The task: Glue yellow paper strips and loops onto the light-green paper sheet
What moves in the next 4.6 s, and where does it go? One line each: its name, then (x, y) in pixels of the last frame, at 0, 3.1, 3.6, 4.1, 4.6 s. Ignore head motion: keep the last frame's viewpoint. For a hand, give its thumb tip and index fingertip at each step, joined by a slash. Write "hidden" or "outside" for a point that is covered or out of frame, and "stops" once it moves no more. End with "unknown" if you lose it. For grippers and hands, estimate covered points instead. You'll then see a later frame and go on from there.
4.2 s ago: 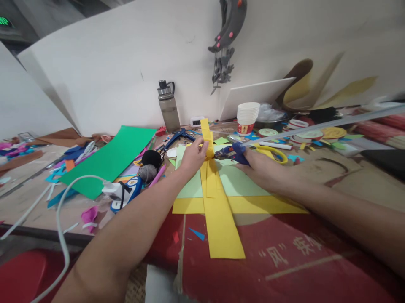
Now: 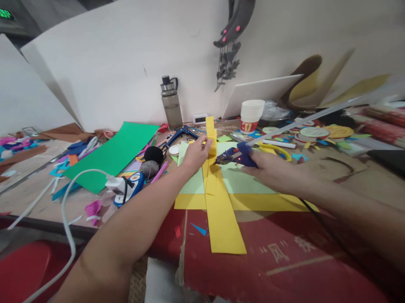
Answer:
blue hot glue gun: (241, 154) (325, 168) (340, 177) stops
right hand: (241, 165)/(240, 162) (317, 165)/(319, 165) (213, 164)/(209, 162) (215, 159)/(216, 160) (215, 170)/(211, 169)

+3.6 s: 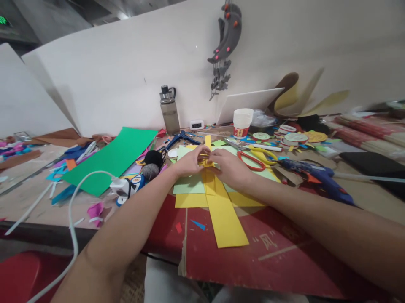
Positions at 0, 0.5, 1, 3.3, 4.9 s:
long yellow paper strip with loops: (216, 190) (214, 191) (215, 191) (218, 184) (213, 180)
left hand: (208, 168)/(212, 154) (198, 163)/(208, 159) (198, 166)/(209, 165) (208, 165)/(213, 158) (197, 134)/(192, 126)
right hand: (210, 166)/(206, 165) (212, 161)/(213, 163) (212, 172)/(208, 171) (218, 175)/(211, 178) unknown

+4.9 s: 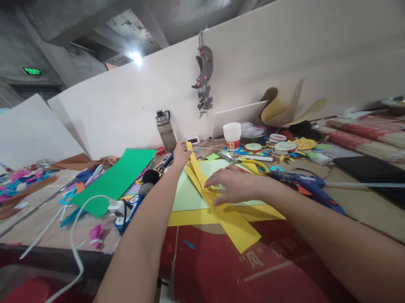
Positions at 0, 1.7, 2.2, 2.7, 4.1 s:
blue hot glue gun: (308, 184) (296, 181) (315, 175) (282, 164) outside
long yellow paper strip with loops: (212, 195) (220, 199) (220, 195) (218, 194) (211, 185)
left hand: (192, 151)/(187, 144) (214, 196)/(216, 194) (207, 178)/(207, 182) (209, 178)/(209, 181) (305, 186)/(299, 166)

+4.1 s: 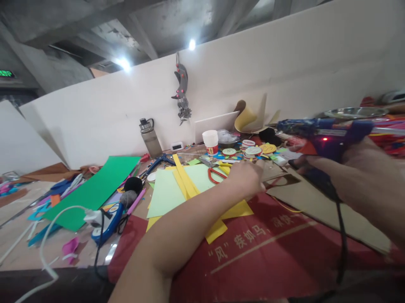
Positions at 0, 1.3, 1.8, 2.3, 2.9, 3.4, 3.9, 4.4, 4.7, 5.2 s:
blue hot glue gun: (329, 141) (212, 173) (206, 177) (203, 178) (201, 178) (204, 178) stops
long yellow paper strip with loops: (190, 190) (196, 198) stops
left hand: (264, 186)/(261, 170) (186, 175)/(183, 183) (184, 172)/(181, 180) (181, 169)/(181, 174) (180, 168)/(180, 173) (182, 170)/(181, 178) (182, 171)/(180, 180) stops
right hand: (305, 156)/(306, 153) (213, 182)/(214, 177) (206, 185)/(208, 182) (204, 186)/(207, 185) (201, 186)/(205, 184) (205, 186)/(205, 181) stops

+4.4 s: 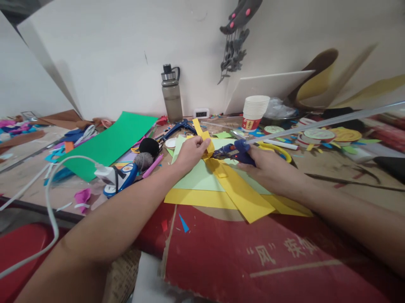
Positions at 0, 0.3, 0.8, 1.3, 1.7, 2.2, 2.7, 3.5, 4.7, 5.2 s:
blue hot glue gun: (239, 151) (241, 153) (240, 150) (249, 155) (253, 155) (253, 155) (247, 158) (253, 158) stops
left hand: (210, 139)/(204, 150) (211, 139)/(203, 150) (210, 139)/(201, 150) (218, 148)/(205, 158) (221, 164)/(214, 166) (219, 157)/(210, 166) (215, 155)/(210, 162) stops
right hand: (240, 161)/(240, 159) (241, 162)/(240, 157) (240, 160)/(239, 156) (251, 165)/(250, 165) (255, 165)/(260, 166) (255, 166)/(255, 166) (246, 168)/(249, 168) (254, 169)/(258, 171) (262, 168)/(266, 172) (259, 171)/(261, 175)

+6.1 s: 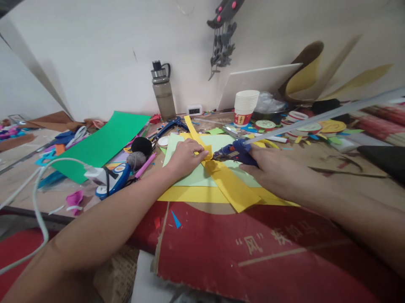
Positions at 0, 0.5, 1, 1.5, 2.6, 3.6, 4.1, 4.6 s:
blue hot glue gun: (239, 151) (243, 153) (242, 153) (244, 157) (249, 157) (244, 154) (248, 154) (248, 155)
left hand: (208, 152)/(203, 159) (207, 151)/(202, 158) (207, 151)/(202, 158) (207, 151)/(202, 159) (208, 151)/(203, 159) (208, 153)/(204, 159) (215, 166)/(208, 166) (215, 166)/(215, 165)
right hand: (242, 162)/(242, 161) (250, 162)/(251, 165) (247, 163)/(251, 164) (251, 164)/(255, 169) (256, 165)/(265, 170) (251, 163)/(255, 167) (254, 163)/(261, 166) (255, 164)/(261, 167)

